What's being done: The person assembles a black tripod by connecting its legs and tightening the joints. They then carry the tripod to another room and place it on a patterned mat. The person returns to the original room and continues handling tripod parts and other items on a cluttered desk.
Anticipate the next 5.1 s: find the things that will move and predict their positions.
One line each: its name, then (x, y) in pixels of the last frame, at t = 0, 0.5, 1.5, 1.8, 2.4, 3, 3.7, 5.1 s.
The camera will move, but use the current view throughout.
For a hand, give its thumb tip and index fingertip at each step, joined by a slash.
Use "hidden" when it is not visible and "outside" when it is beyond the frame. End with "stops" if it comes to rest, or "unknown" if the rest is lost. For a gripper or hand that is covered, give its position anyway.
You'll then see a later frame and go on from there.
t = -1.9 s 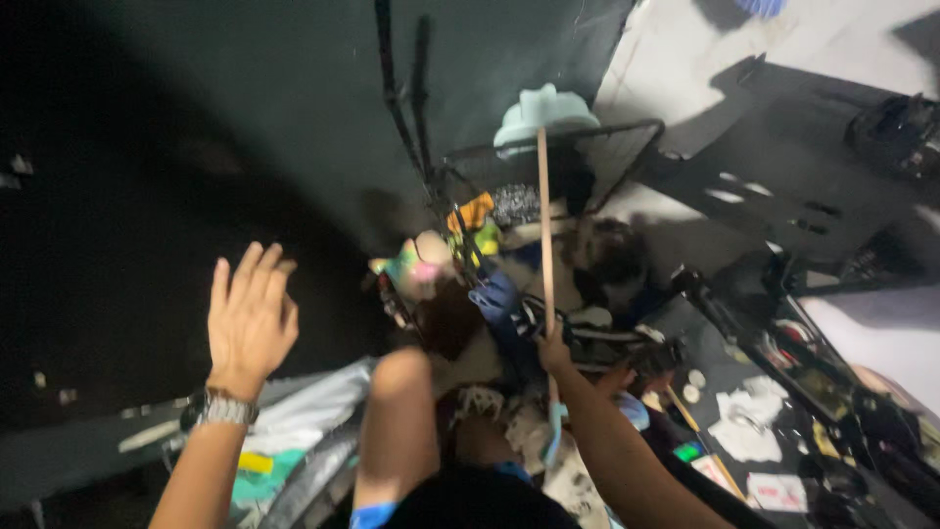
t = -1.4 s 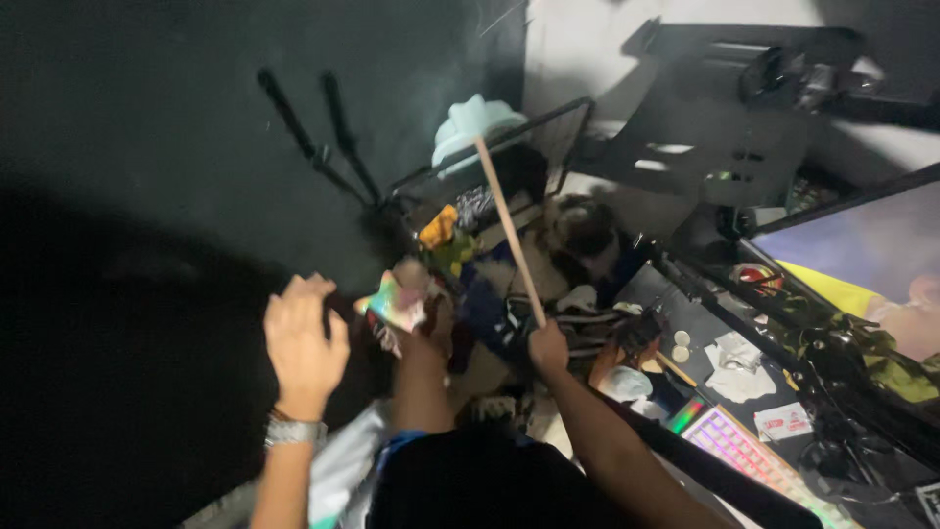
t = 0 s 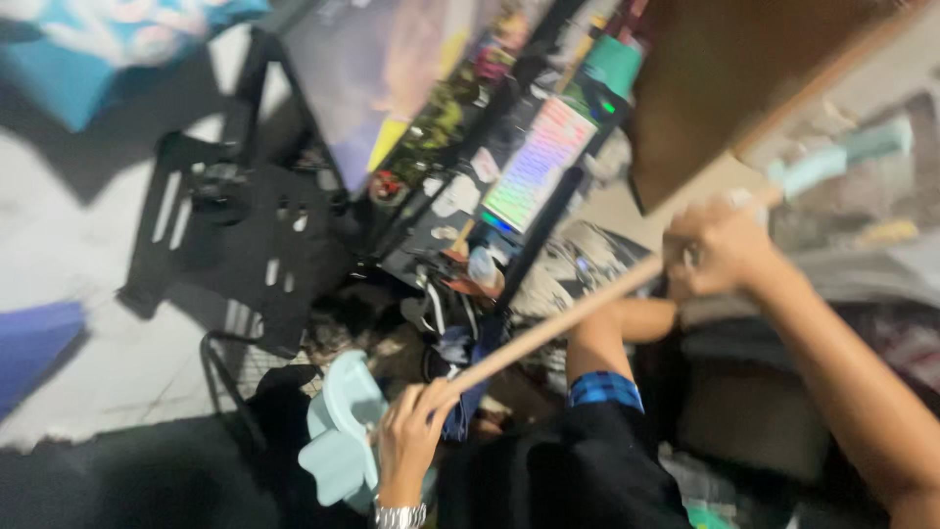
light blue long-handled dustpan: (492, 364) (660, 301) (783, 239) (806, 228) (752, 230) (807, 118) (686, 177) (665, 227)
left hand: (452, 403)/(440, 381) (531, 381)/(520, 362) (547, 285)/(549, 272) (471, 285)/(469, 274) (532, 302)/(531, 295) (601, 295)/(599, 294) (596, 270)/(596, 272) (347, 413)/(353, 402)
right hand: (682, 266)/(679, 249) outside unknown

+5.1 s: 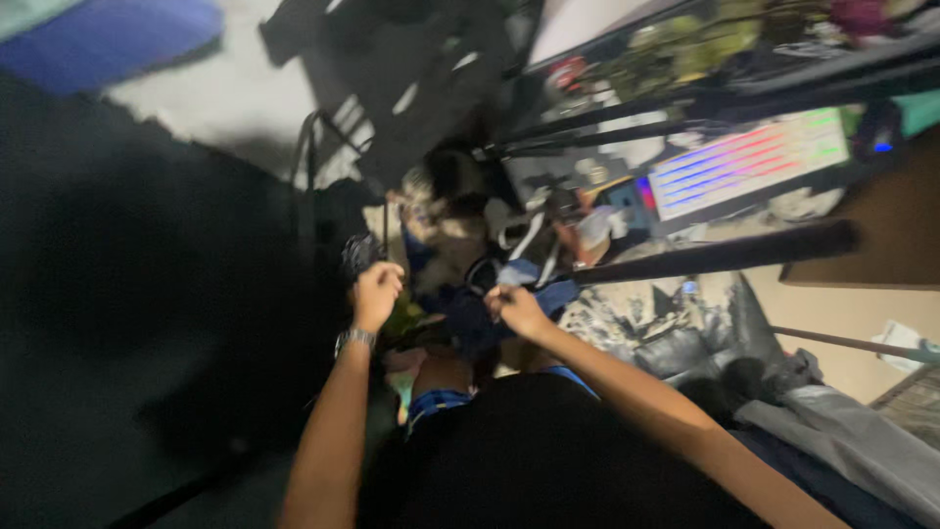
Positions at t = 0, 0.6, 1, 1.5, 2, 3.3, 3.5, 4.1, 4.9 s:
black and white patterned clothing bundle: (357, 253) (357, 253) (357, 253) (360, 246) (368, 242) (275, 196) (275, 208) (435, 318) (597, 373)
left hand: (391, 276)/(401, 270) (292, 232)/(294, 233) (323, 225)/(322, 227) (353, 256)/(352, 252) (364, 244)/(362, 243) (246, 187)/(252, 197) (241, 194)/(246, 200) (392, 257)/(402, 254) (548, 325)/(551, 320)
right hand: (492, 302)/(488, 305) (373, 246)/(375, 240) (292, 198)/(285, 183) (300, 202)/(306, 193) (300, 203)/(296, 196) (298, 222)/(277, 173) (295, 236)/(273, 157) (435, 319)/(428, 291) (602, 391)/(607, 365)

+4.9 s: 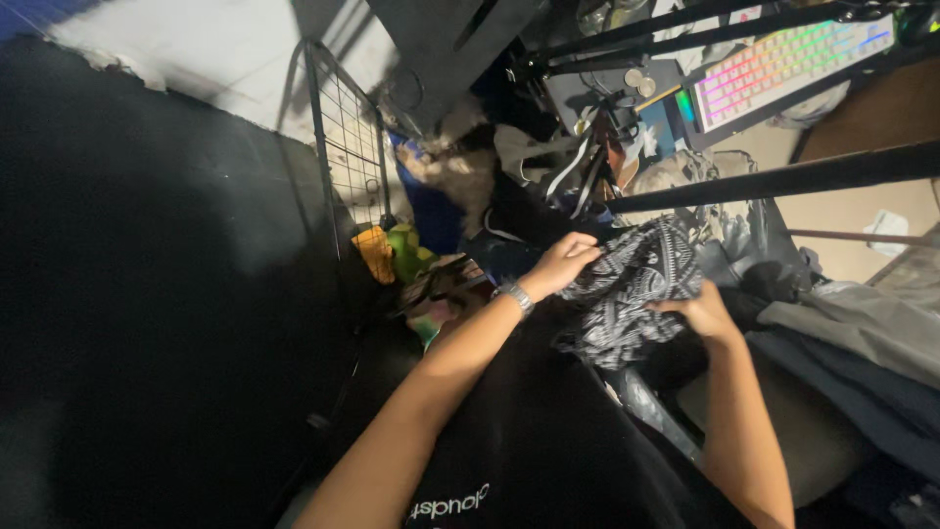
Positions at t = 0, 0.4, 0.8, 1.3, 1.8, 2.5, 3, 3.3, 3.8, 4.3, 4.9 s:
black wire grid rack: (352, 162) (352, 162) (352, 162) (338, 153) (344, 158) (337, 170) (338, 187) (333, 188) (341, 155) (282, 217) (280, 200)
black and white patterned clothing bundle: (634, 291) (739, 254) (697, 262) stops
orange cloth: (373, 253) (373, 253) (373, 253) (373, 253) (373, 253) (381, 249) (342, 197) (263, 163) (479, 222) (476, 269) (496, 240)
left hand: (593, 251)/(593, 246) (504, 241)/(507, 240) (360, 243)/(367, 241) (328, 222)/(332, 224) (372, 221)/(363, 220) (378, 224)/(359, 227) (338, 185)/(323, 187) (249, 169)/(253, 178) (351, 206)/(319, 211) (300, 267)/(286, 275) (308, 256)/(264, 235)
right hand: (653, 308)/(654, 282) (706, 278)/(767, 261) (503, 251)/(500, 239) (348, 197)/(334, 188) (328, 181)/(340, 167) (323, 178)/(328, 178) (318, 184)/(309, 174) (301, 193)/(268, 133) (481, 235)/(478, 206) (480, 280)/(481, 255) (498, 268)/(500, 237)

